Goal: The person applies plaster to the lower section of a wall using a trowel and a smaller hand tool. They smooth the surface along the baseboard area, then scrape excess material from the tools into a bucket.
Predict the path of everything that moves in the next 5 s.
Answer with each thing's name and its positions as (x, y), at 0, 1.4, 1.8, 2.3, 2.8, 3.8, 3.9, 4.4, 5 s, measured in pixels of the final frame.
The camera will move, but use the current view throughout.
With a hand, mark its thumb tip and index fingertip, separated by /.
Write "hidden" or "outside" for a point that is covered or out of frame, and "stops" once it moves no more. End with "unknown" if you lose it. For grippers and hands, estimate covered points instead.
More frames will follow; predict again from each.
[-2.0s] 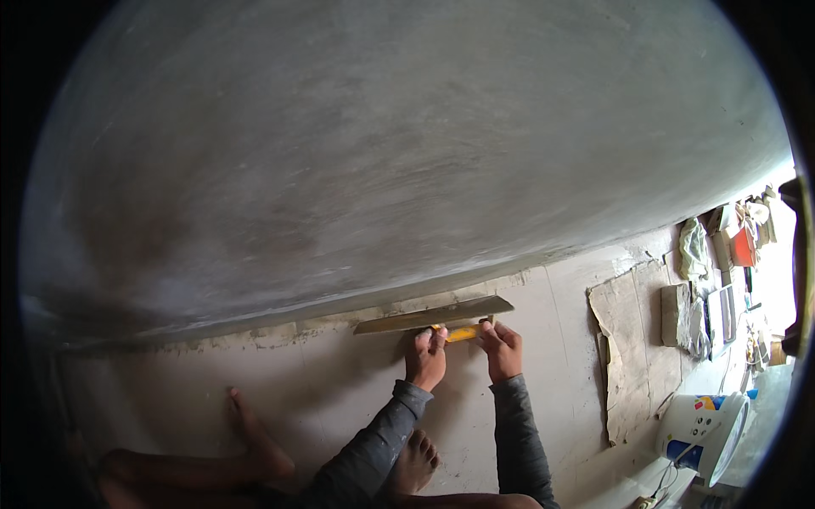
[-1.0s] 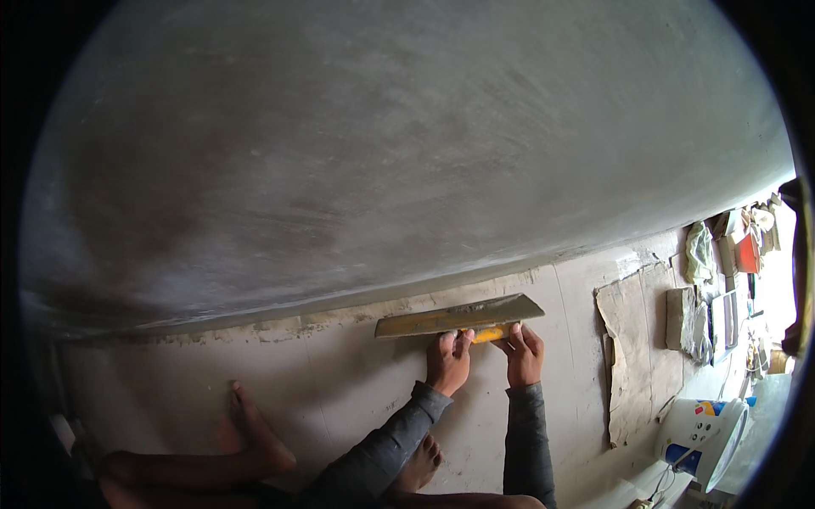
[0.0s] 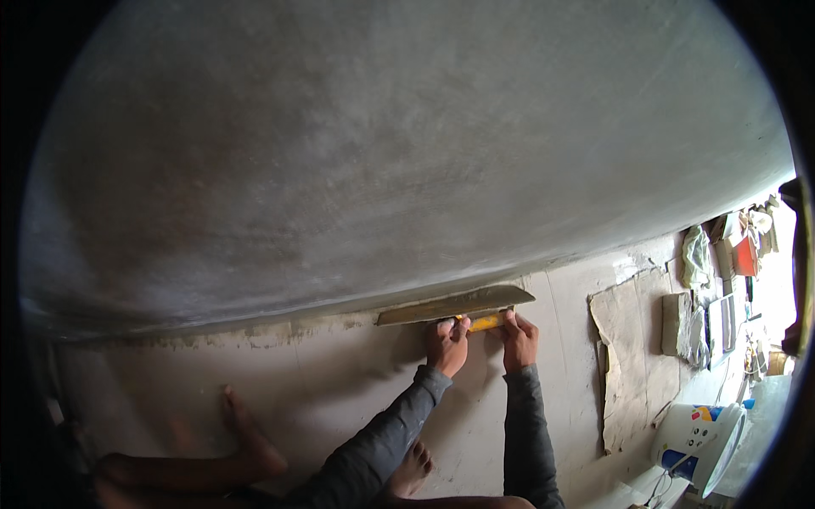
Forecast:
steel plastering trowel with yellow handle: (460, 307) (410, 316) (391, 319) (436, 326) (472, 310) (463, 314) (453, 315) (426, 309) (426, 324)
left hand: (469, 316)/(463, 327) (412, 328)/(412, 333) (393, 333)/(395, 339) (443, 341)/(443, 344) (480, 321)/(477, 327) (470, 328)/(469, 331) (460, 327)/(461, 331) (429, 321)/(428, 322) (431, 337)/(433, 337)
right hand: (512, 310)/(499, 316) (461, 323)/(452, 335) (441, 331)/(434, 340) (490, 330)/(478, 331) (524, 312)/(511, 316) (518, 317)/(505, 320) (507, 317)/(495, 320) (477, 313)/(469, 329) (479, 329)/(468, 331)

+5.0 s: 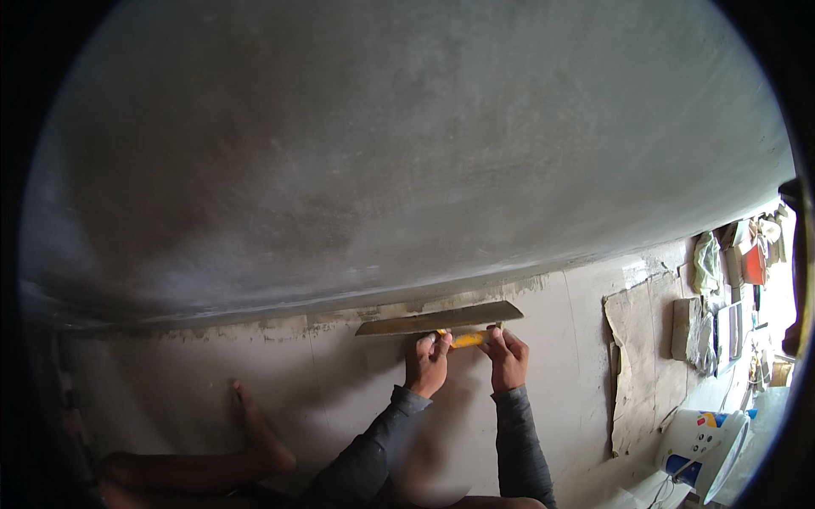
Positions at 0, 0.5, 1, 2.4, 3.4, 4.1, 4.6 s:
steel plastering trowel with yellow handle: (443, 321) (439, 301) (483, 309) (407, 327) (388, 329) (365, 323) (364, 321)
left hand: (448, 334)/(450, 334) (445, 312)/(446, 316) (490, 320)/(489, 328) (411, 338)/(410, 343) (391, 342)/(392, 351) (367, 336)/(372, 334) (366, 335)/(370, 335)
right hand: (497, 327)/(485, 329) (493, 309)/(482, 314) (536, 314)/(524, 316) (460, 333)/(452, 340) (445, 339)/(435, 344) (418, 331)/(422, 352) (416, 332)/(410, 341)

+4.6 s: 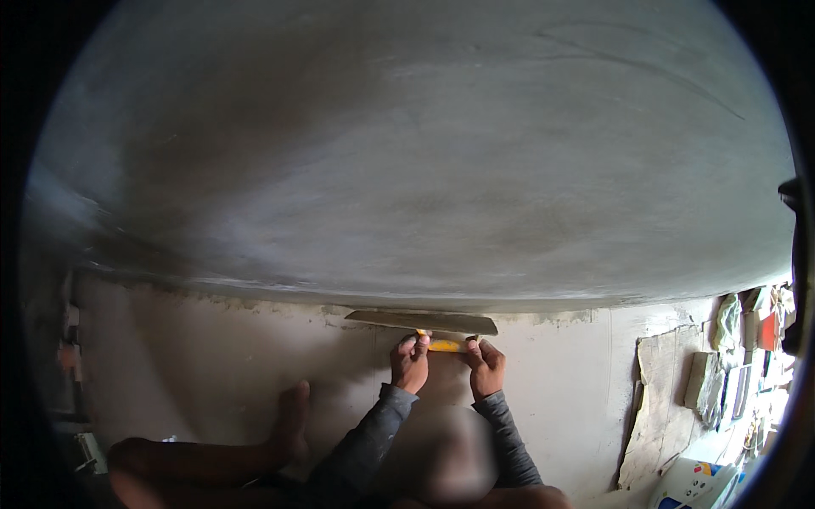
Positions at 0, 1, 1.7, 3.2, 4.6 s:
steel plastering trowel with yellow handle: (425, 323) (425, 325) (434, 332) (450, 314) (508, 330)
left hand: (424, 337)/(426, 338) (424, 338)/(424, 341) (434, 345)/(436, 344) (449, 328)/(450, 334) (509, 343)/(503, 348)
right hand: (474, 342)/(465, 349) (472, 343)/(467, 357) (482, 350)/(472, 353) (503, 333)/(492, 337) (552, 348)/(541, 354)

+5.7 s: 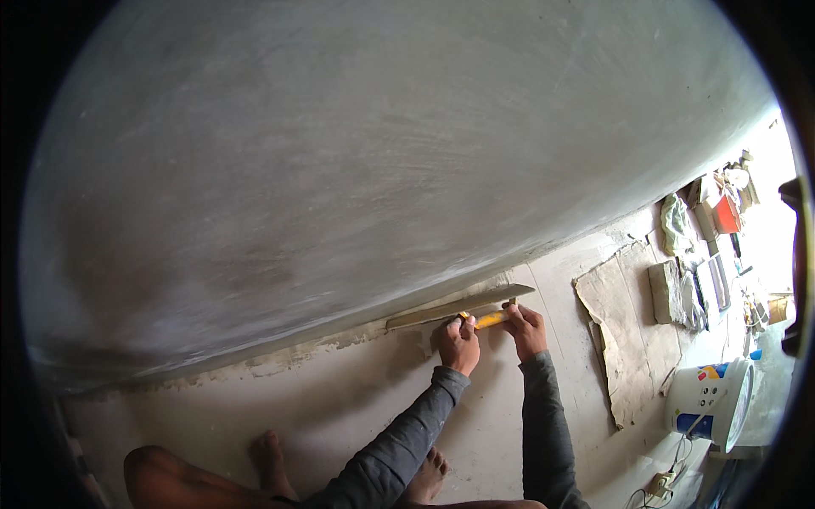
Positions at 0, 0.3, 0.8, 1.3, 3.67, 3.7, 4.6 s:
steel plastering trowel with yellow handle: (463, 305) (464, 295) (487, 381) (487, 403) (369, 340) stops
left hand: (471, 316)/(470, 324) (474, 303)/(472, 313) (504, 400)/(501, 390) (493, 429)/(494, 410) (376, 353)/(376, 360) stops
right hand: (513, 306)/(502, 309) (517, 289)/(505, 293) (548, 375)/(538, 369) (532, 413)/(533, 395) (415, 339)/(409, 341) stops

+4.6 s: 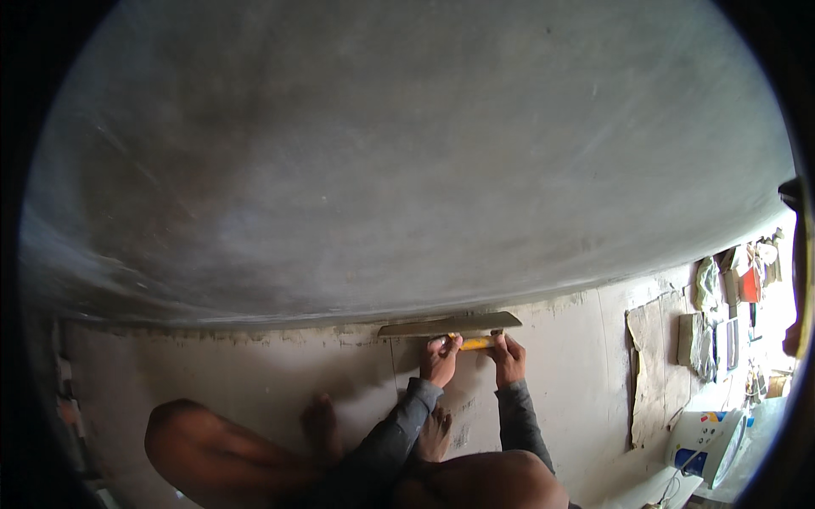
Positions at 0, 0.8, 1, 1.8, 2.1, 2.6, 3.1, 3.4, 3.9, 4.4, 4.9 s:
steel plastering trowel with yellow handle: (455, 326) (449, 327) (450, 328) (458, 327) (458, 326) (468, 324) (466, 323) (469, 315) (469, 331) (451, 320) (471, 329)
left hand: (460, 337)/(455, 348) (456, 337)/(447, 350) (459, 339)/(454, 348) (466, 338)/(460, 347) (467, 334)/(463, 342) (473, 338)/(467, 345) (472, 333)/(467, 339) (478, 325)/(472, 335) (475, 341)/(465, 353) (458, 328)/(452, 338) (480, 345)/(473, 347)
right hand: (501, 334)/(490, 336) (494, 337)/(485, 340) (497, 337)/(486, 338) (506, 336)/(495, 335) (505, 332)/(494, 333) (525, 334)/(512, 334) (512, 331)/(501, 331) (520, 324)/(509, 324) (520, 339)/(508, 341) (499, 330)/(489, 331) (531, 339)/(517, 335)

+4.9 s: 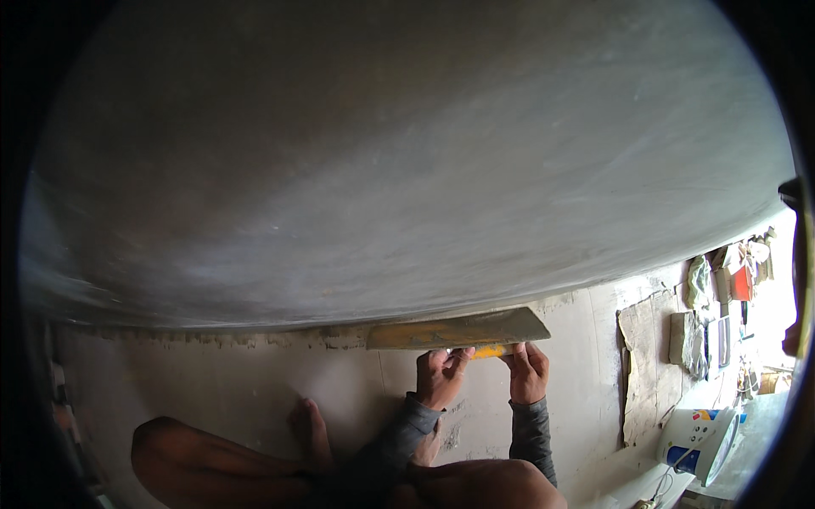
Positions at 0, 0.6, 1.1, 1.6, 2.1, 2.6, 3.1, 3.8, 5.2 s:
steel plastering trowel with yellow handle: (461, 332) (474, 317) (482, 335) (433, 329) (445, 324) (425, 345) (370, 383) (372, 378) (374, 373)
left hand: (470, 348)/(463, 350) (480, 328)/(475, 335) (493, 347)/(486, 348) (441, 340)/(432, 350) (452, 343)/(447, 344) (430, 365)/(427, 368) (377, 397)/(377, 394) (376, 391)/(378, 386) (382, 388)/(380, 382)
right hand: (522, 342)/(508, 337) (521, 323)/(509, 323) (542, 340)/(527, 334) (481, 341)/(471, 344) (506, 339)/(495, 334) (483, 365)/(477, 368) (460, 329)/(466, 311) (467, 324)/(473, 308) (467, 321)/(472, 308)

